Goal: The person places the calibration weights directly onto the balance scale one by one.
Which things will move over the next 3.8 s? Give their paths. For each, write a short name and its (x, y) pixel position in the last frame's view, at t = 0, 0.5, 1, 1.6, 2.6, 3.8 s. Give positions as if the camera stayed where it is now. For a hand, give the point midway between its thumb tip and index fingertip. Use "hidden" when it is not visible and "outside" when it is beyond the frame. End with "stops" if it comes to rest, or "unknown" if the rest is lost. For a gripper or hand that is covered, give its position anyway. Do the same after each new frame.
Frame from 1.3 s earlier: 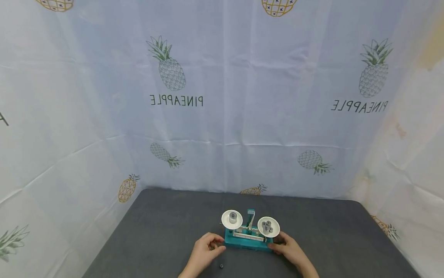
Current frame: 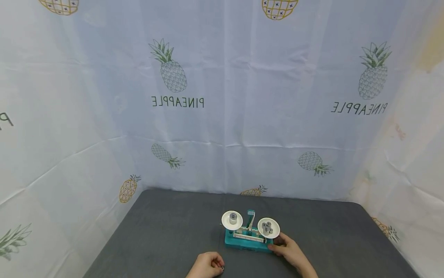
small silver calibration weight: (223, 267) (219, 251) (216, 236) (227, 217) (230, 220) (229, 221)
left hand: (222, 275) (220, 271) (216, 241) (227, 221) (228, 222) (217, 223)
right hand: (271, 246) (271, 246) (270, 246) (271, 246) (271, 247) (283, 242)

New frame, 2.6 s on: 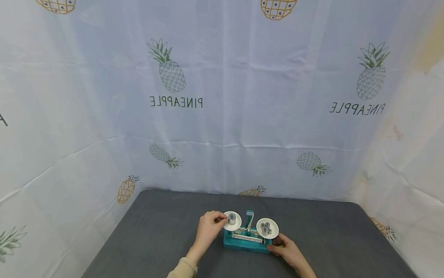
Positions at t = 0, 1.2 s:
left hand: (227, 223) (215, 224)
right hand: (269, 247) (282, 243)

